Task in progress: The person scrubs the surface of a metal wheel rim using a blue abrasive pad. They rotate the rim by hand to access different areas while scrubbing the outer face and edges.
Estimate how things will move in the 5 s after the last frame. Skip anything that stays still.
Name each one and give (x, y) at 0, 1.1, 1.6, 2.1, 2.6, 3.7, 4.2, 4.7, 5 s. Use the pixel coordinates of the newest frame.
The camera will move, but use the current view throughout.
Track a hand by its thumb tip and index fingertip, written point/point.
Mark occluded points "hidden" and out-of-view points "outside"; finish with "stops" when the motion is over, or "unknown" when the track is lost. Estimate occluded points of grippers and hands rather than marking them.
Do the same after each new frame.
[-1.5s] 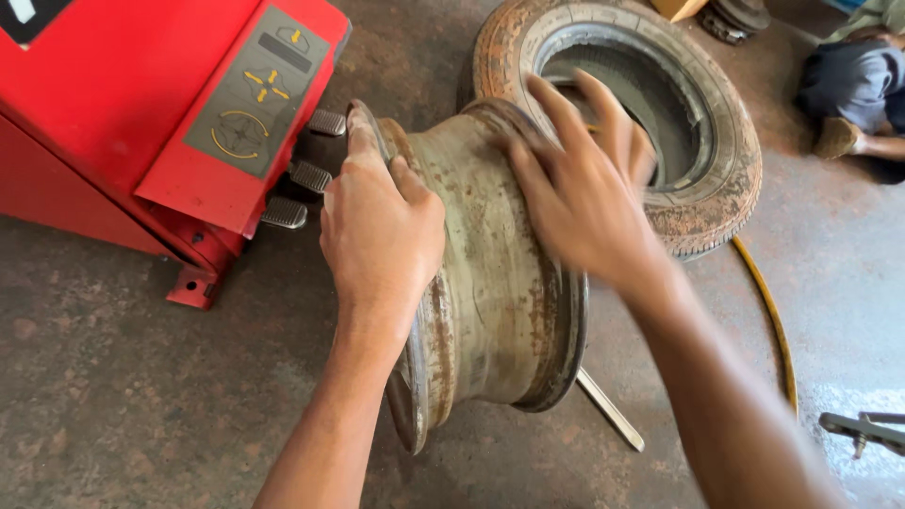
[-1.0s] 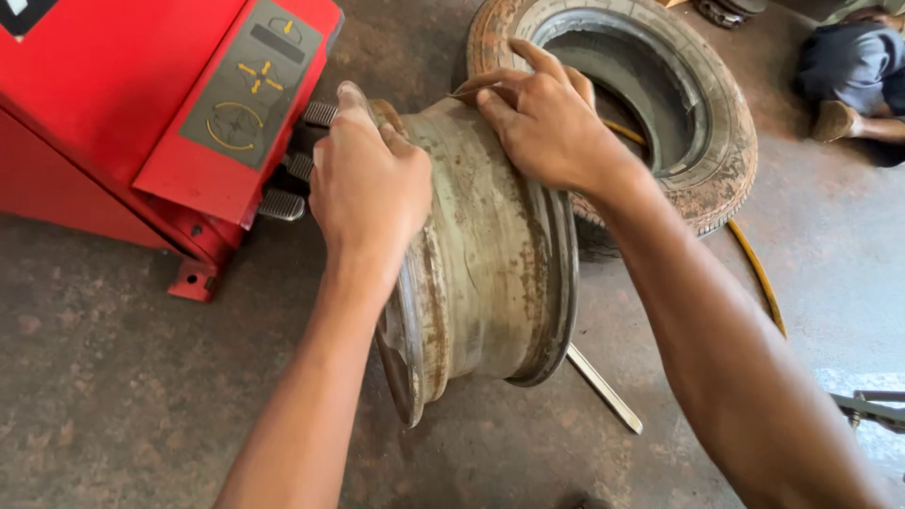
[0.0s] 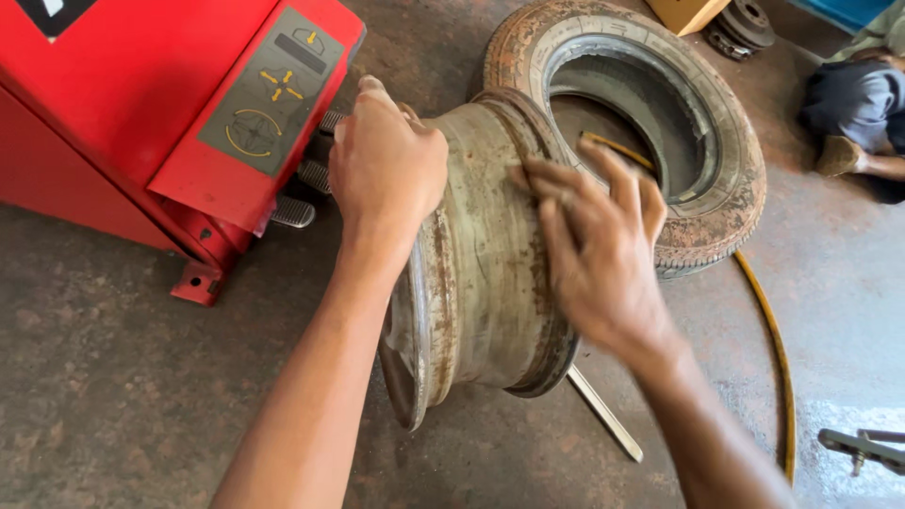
rusty metal wheel rim: (474, 254) (484, 266) (481, 244) (483, 239) (480, 235) (477, 215) (472, 227) (476, 262) (473, 256)
blue and brown abrasive pad: (520, 177) (503, 122) (538, 248) hidden hidden (636, 166) (562, 247) (540, 220) (527, 205)
left hand: (409, 122)/(395, 109) (421, 126)/(396, 111) (415, 92)/(393, 88) (416, 102)/(398, 92) (414, 97)/(390, 84) (484, 312)/(496, 259) (450, 303)/(418, 291) (441, 209)/(439, 148) (417, 186)/(373, 126)
right hand: (548, 189)/(527, 162) (535, 150)/(524, 127) (545, 269)/(545, 223) (545, 231)/(543, 179) (536, 184)/(545, 156) (683, 187)/(659, 155) (563, 261)/(571, 226) (531, 165)/(536, 165) (531, 220)/(530, 203)

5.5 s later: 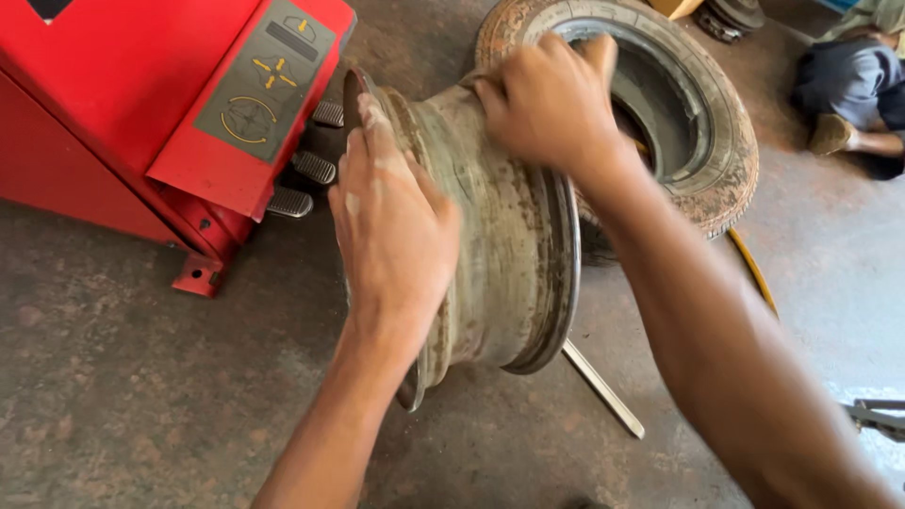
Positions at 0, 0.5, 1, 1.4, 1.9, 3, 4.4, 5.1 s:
rusty metal wheel rim: (467, 238) (465, 236) (458, 224) (459, 228) (459, 222) (444, 233) (464, 233) (450, 236)
blue and brown abrasive pad: (474, 81) (512, 157) (553, 239) (550, 225) (506, 77) (529, 166) (480, 82) (550, 188)
left hand: (413, 162)/(363, 92) (410, 148)/(359, 80) (404, 123)/(351, 67) (398, 121)/(344, 67) (407, 136)/(350, 77) (401, 150)/(341, 102) (420, 169)/(363, 116) (434, 221)/(379, 163)
right hand: (489, 93)/(515, 106) (507, 126)/(514, 129) (541, 224)/(562, 243) (541, 203)/(560, 230) (520, 92)/(537, 96) (524, 160)/(561, 193) (505, 74)/(513, 83) (544, 183)/(567, 191)

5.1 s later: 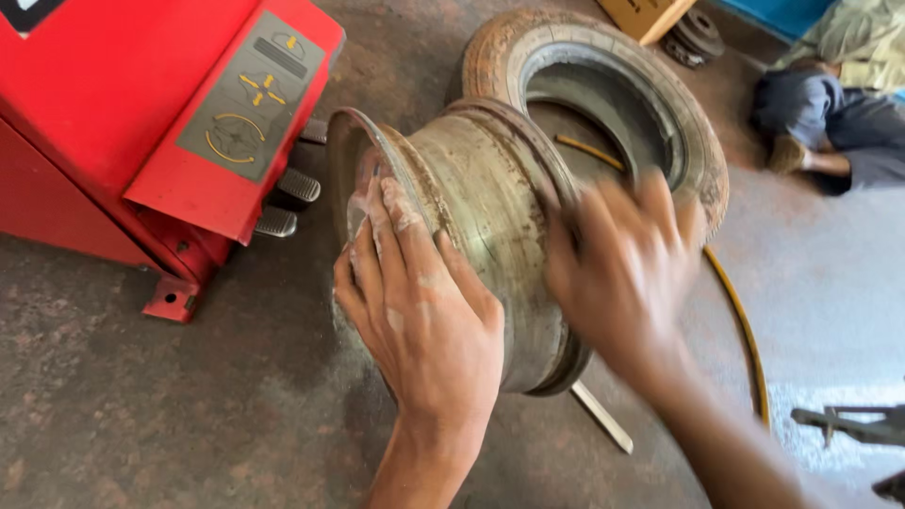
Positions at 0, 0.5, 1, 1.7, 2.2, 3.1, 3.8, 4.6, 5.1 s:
rusty metal wheel rim: (460, 254) (476, 270) (476, 270) (476, 270) (476, 270) (455, 262) (476, 271) (468, 272) (477, 278)
blue and brown abrasive pad: (554, 205) (602, 174) (560, 154) (579, 185) (628, 161) (592, 228) (599, 229) (565, 176) hidden
left hand: (445, 240)/(388, 180) (486, 242)/(481, 183) (524, 178)/(517, 120) (540, 164)/(537, 143) (568, 212)/(587, 182) (465, 158)/(397, 85) (451, 180)/(382, 101) (448, 192)/(366, 117) (437, 182)/(354, 109)
right hand: (548, 199)/(571, 208) (616, 166)/(586, 165) (540, 179)/(562, 127) (614, 157)/(557, 158) (689, 138)/(623, 141) (580, 225)/(595, 218) (578, 213)/(599, 224) (547, 178)/(572, 174) (594, 210)/(569, 192)

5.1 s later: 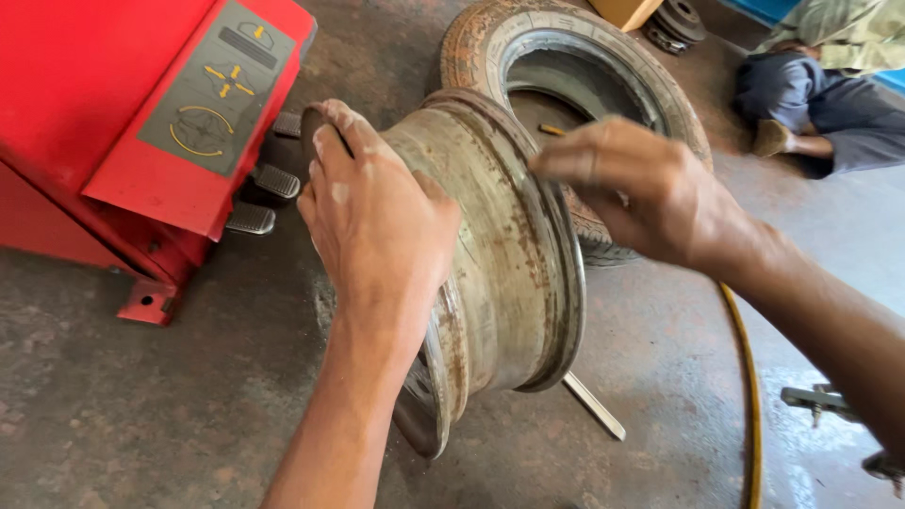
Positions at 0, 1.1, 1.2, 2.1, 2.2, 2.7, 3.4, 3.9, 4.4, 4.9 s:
rusty metal wheel rim: (452, 262) (450, 229) (447, 237) (460, 218) (454, 221) (473, 225) stops
blue and brown abrasive pad: hidden (557, 249) (512, 143) (481, 84) (512, 134) (564, 237) (558, 224) (548, 163) (553, 179) (559, 195)
left hand: (406, 167)/(316, 95) (391, 122)/(344, 95) (395, 126)/(336, 90) (443, 286)/(391, 275) (419, 238)/(379, 243) (424, 100)/(384, 84) (413, 95)/(382, 67) (419, 92)/(394, 75) (421, 93)/(386, 65) (419, 90)/(393, 77)
right hand: (567, 187)/(538, 171) (577, 229)/(547, 223) (544, 129)/(505, 140) (490, 123)/(484, 88) (538, 155)/(521, 138) (581, 195)/(556, 198) (585, 181)/(553, 182) (571, 129)/(538, 129) (539, 116)/(523, 112) (561, 153)/(547, 158)

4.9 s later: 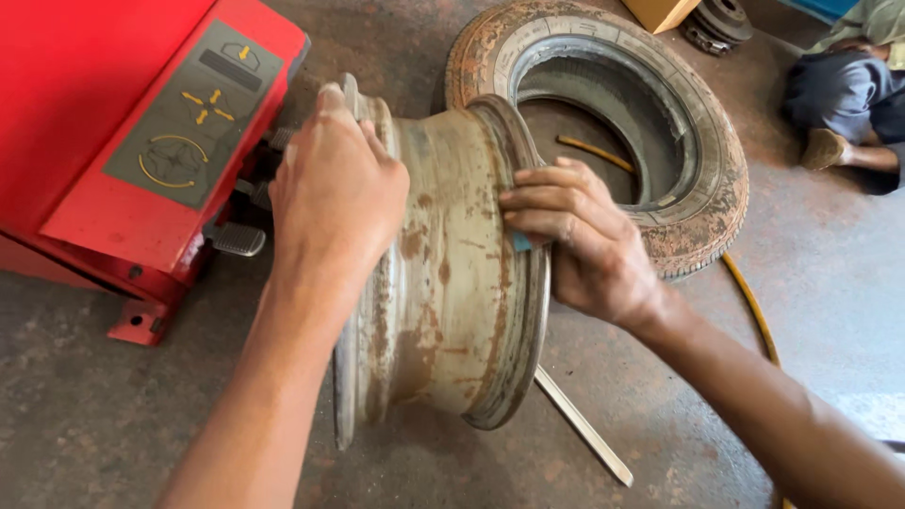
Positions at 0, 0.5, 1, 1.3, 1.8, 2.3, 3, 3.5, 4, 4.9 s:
blue and brown abrasive pad: (520, 235) (510, 187) (491, 144) (525, 293) (471, 285) (487, 259) (463, 109) (527, 101) (530, 212) (512, 234)
left hand: (365, 125)/(342, 110) (373, 123)/(358, 116) (360, 113)/(307, 66) (350, 102)/(333, 82) (354, 124)/(327, 91) (361, 140)/(336, 106) (362, 143)/(321, 90) (369, 157)/(319, 97) (369, 158)/(321, 102) (360, 166)/(310, 103)
right hand: (525, 187)/(505, 195) (509, 205)/(499, 191) (501, 162)/(493, 143) (556, 262)/(520, 269) (482, 306)/(488, 257) (494, 278)/(504, 234) (462, 123)/(496, 138) (520, 132)/(541, 158) (517, 218)/(543, 214) (497, 218)/(509, 214)

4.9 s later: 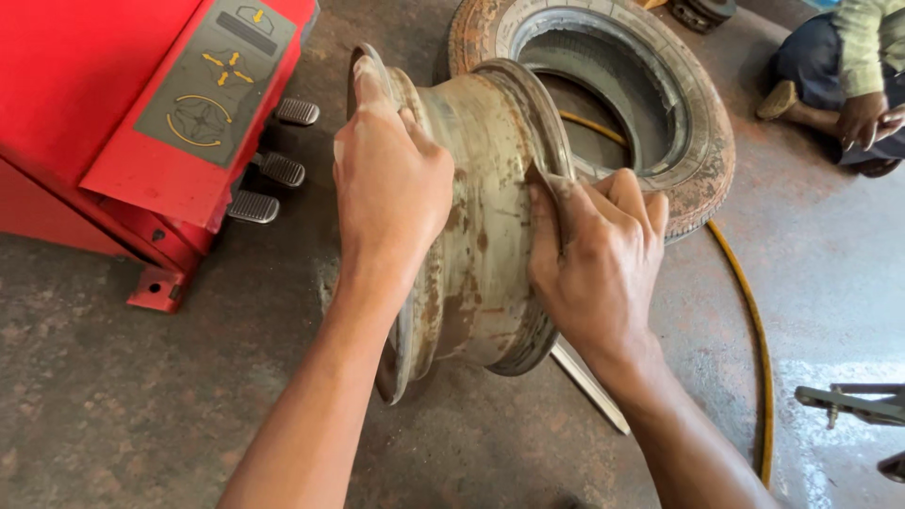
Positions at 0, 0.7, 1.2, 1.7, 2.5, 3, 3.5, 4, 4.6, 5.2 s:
rusty metal wheel rim: (464, 223) (474, 236) (463, 209) (451, 246) (450, 238) (454, 236) (461, 238) (460, 238) (465, 237) (461, 229)
blue and brown abrasive pad: (546, 187) (479, 56) (569, 249) (560, 231) (552, 177) (566, 194) (537, 89) (572, 160) (616, 247) (591, 240)
left hand: (410, 116)/(362, 53) (417, 154)/(366, 85) (419, 165)/(377, 119) (426, 148)/(332, 75) (410, 124)/(336, 63) (417, 125)/(340, 61) (417, 129)/(341, 62) (408, 115)/(347, 55) (418, 97)/(380, 52) (405, 104)/(367, 66)
right hand: (534, 170)/(541, 168) (479, 62)/(511, 66) (547, 242)/(558, 228) (550, 222)/(568, 229) (538, 147)/(555, 163) (561, 171)/(579, 189) (549, 111)/(561, 124) (549, 150)/(573, 142) (590, 238)/(605, 241) (569, 212)/(597, 233)

